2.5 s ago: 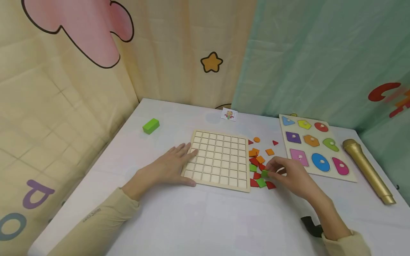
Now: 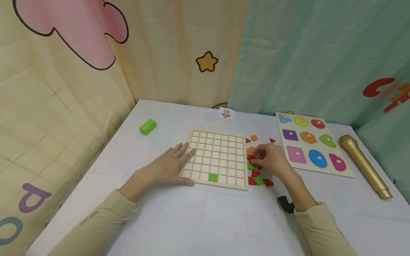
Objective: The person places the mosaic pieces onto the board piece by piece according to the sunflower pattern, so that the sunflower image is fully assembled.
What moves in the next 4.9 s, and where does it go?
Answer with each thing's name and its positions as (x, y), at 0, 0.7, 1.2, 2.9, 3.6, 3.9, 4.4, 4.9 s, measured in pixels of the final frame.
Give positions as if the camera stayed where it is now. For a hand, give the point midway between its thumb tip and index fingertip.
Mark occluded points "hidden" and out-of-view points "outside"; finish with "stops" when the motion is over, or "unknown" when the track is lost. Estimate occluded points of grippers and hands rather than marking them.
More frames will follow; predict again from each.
red quarter-circle tile: (250, 159) (251, 159) (239, 164) (231, 165) stops
orange square tile: hidden hidden hidden hidden (257, 151) (237, 150) (217, 154) (216, 155)
right hand: (251, 160) (250, 160) (238, 163) (253, 156) (256, 151) (236, 148) (215, 151) (214, 154)

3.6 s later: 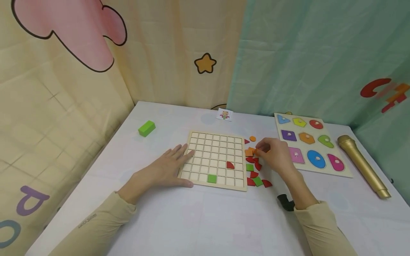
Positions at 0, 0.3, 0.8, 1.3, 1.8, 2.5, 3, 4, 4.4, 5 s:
orange square tile: (256, 152) (236, 150) (215, 155) stops
orange square tile: (248, 153) hidden hidden hidden hidden (248, 152) (244, 147) (223, 151) stops
right hand: (255, 151) (235, 149) (213, 152) (213, 155) (228, 146) (247, 153) (243, 145) (222, 148) (233, 144) (261, 143)

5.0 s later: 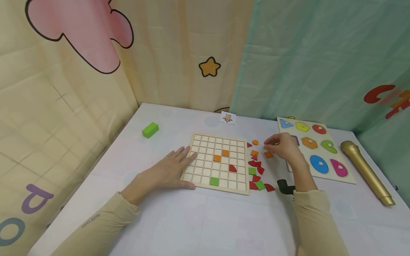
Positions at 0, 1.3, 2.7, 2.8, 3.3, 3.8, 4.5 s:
orange square tile: (268, 154) (245, 144) (218, 145) stops
orange round tile: (255, 142) (255, 142) (255, 142) (255, 142) (255, 142) (255, 142) (236, 139)
right hand: (264, 146) (245, 141) (221, 141) (224, 140) (250, 137) (253, 142) (234, 139)

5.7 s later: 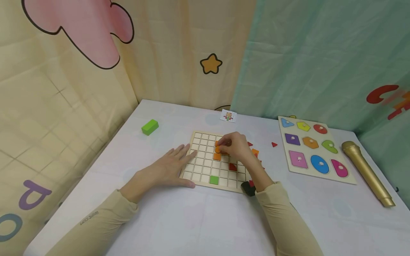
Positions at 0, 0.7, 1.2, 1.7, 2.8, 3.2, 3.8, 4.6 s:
red triangle tile: (274, 144) (274, 144) (274, 144) (273, 144) (240, 141) (229, 146) (228, 146) (226, 146)
right hand: (217, 147) (228, 141) (262, 135) (273, 143) (239, 140) (229, 144) (227, 144) (243, 138)

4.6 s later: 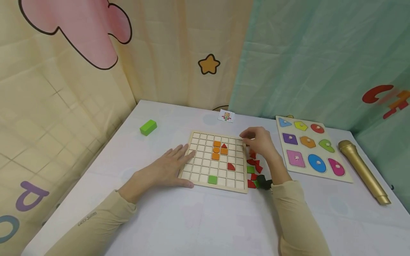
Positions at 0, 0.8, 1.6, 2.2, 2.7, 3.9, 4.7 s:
red triangle tile: hidden (248, 143) (232, 152) (223, 156) stops
red triangle tile: hidden hidden hidden hidden hidden (244, 152) (207, 154)
right hand: (241, 138) (247, 145) (232, 151) (223, 156) (225, 151) (242, 151) (207, 152)

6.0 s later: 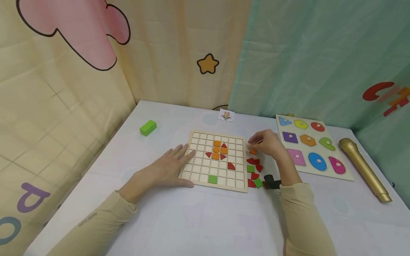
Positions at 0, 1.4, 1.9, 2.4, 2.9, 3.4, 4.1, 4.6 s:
orange square tile: (253, 151) (208, 147) stops
right hand: (247, 146) (204, 148) (204, 149) (204, 149) (205, 147) (205, 147) (218, 144) (248, 152)

